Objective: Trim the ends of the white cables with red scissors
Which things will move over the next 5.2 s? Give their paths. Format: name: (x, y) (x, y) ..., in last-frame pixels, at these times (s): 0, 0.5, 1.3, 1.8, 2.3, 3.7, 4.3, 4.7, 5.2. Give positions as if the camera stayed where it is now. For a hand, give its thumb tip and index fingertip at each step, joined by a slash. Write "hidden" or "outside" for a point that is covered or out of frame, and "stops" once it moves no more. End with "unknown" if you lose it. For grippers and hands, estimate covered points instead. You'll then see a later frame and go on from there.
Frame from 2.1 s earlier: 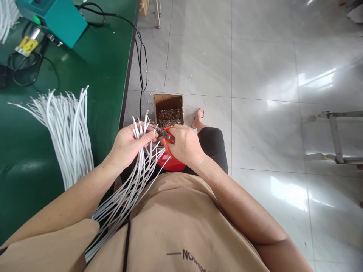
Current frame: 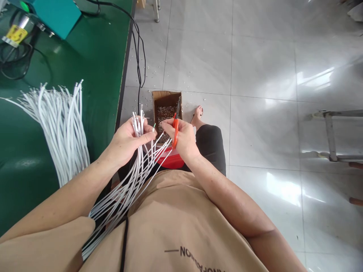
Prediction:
red-handled scissors: (176, 125) (157, 134) (167, 135) (168, 136) (175, 126) (170, 129) (173, 128) (167, 134) (167, 136)
left hand: (157, 135)/(149, 126) (160, 142)/(156, 122) (156, 135)/(149, 130) (156, 135)/(150, 131) (157, 136)/(149, 130) (154, 129)/(148, 129) (156, 132)/(145, 129) stops
right hand: (164, 123)/(162, 127) (153, 135)/(160, 141) (167, 137)/(172, 141) (167, 138)/(172, 142) (161, 129)/(157, 131) (158, 126)/(158, 130) (161, 126)/(163, 132) (164, 135)/(169, 140) (166, 137)/(172, 142)

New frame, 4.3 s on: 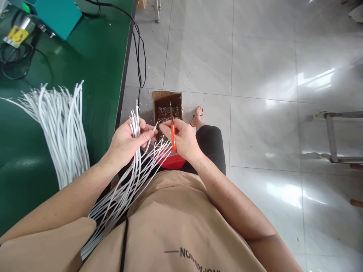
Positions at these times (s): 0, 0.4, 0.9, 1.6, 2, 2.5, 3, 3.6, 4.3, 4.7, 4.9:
red-handled scissors: (172, 128) (166, 135) (167, 136) (175, 127) (179, 124) (171, 118) (171, 130) (167, 135) (168, 137) (177, 128) (176, 125)
left hand: (156, 132)/(144, 129) (155, 131)/(144, 130) (154, 131)/(145, 130) (155, 133)/(145, 133) (159, 134)/(156, 132) (155, 128)/(159, 126) (157, 131)/(153, 128) (157, 131)/(155, 128) (157, 134)/(155, 131) stops
right hand: (161, 126)/(163, 133) (164, 136)/(169, 140) (166, 137)/(172, 142) (158, 129)/(157, 134) (168, 122)/(167, 123) (151, 117)/(155, 122) (165, 132)/(172, 138) (165, 136)/(172, 141) (164, 138)/(171, 141) (161, 129)/(161, 131) (158, 127)/(157, 127)

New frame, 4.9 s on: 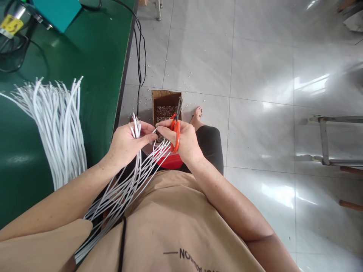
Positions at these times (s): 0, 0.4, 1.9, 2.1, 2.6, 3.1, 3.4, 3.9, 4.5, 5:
red-handled scissors: (176, 125) (176, 127) (165, 137) (166, 137) (179, 128) (178, 128) (177, 126) (191, 120) (175, 125) (170, 133)
left hand: (158, 134)/(153, 131) (157, 134)/(153, 131) (155, 132)/(156, 133) (155, 132)/(156, 135) (156, 134)/(155, 130) (157, 133)/(156, 122) (156, 133)/(154, 122) (153, 127)/(156, 122) (156, 133)/(148, 131) (157, 133)/(147, 130)
right hand: (158, 127)/(157, 127) (159, 127)/(157, 126) (163, 138)/(168, 144) (163, 137)/(169, 143) (161, 129)/(160, 130) (163, 125)/(164, 130) (159, 123)/(157, 132) (175, 115)/(172, 114) (157, 120)/(163, 133) (161, 133)/(166, 138)

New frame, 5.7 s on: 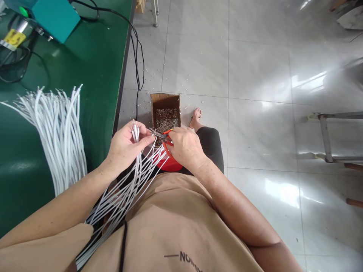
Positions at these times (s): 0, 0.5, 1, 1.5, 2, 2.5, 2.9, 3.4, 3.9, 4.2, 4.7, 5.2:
red-handled scissors: (166, 138) (172, 131) (172, 131) (171, 133) (173, 129) (170, 129) (173, 131) (164, 138) (162, 139) (163, 140) (172, 132) (169, 132)
left hand: (154, 137)/(145, 134) (152, 137)/(144, 134) (153, 137)/(146, 135) (156, 137)/(151, 132) (155, 136)/(156, 128) (155, 137)/(146, 136) (153, 136)/(140, 135) (153, 137)/(142, 135) (152, 137)/(140, 137) (151, 137)/(139, 137) (151, 138)/(140, 138) (154, 139)/(138, 141)
right hand: (169, 139)/(171, 143) (158, 131)/(156, 133) (155, 132)/(154, 134) (157, 129)/(156, 132) (160, 126)/(157, 127) (157, 127)/(153, 131) (158, 129)/(158, 134) (162, 140)/(168, 143) (162, 141)/(167, 144) (163, 142)/(167, 146) (157, 134)/(154, 134) (155, 131)/(159, 138)

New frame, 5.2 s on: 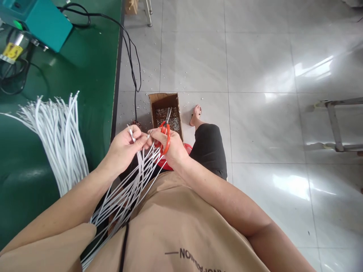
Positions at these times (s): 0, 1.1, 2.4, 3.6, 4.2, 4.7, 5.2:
red-handled scissors: (166, 131) (163, 138) (165, 139) stops
left hand: (151, 139)/(136, 142) (153, 138)/(152, 128) (152, 137)/(153, 130) stops
right hand: (151, 131)/(156, 138) (166, 138)/(168, 141) (168, 139)/(172, 144) stops

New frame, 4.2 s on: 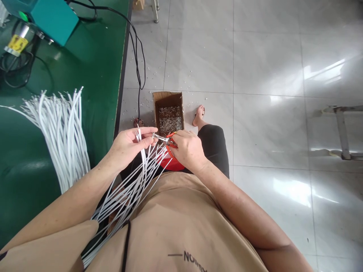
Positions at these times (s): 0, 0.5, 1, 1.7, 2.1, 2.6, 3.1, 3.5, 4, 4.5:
red-handled scissors: (169, 141) (170, 140) (169, 140) (170, 140) (168, 142) (168, 139) (169, 137) (168, 138) (172, 131) (174, 134)
right hand: (169, 141)/(173, 145) (170, 140)/(176, 145) (171, 140)/(175, 144) (170, 140)/(175, 144) (167, 140)/(175, 147) (169, 140)/(174, 144) (168, 138)/(175, 142) (171, 136)/(176, 142) (156, 131)/(155, 137) (158, 128)/(161, 139)

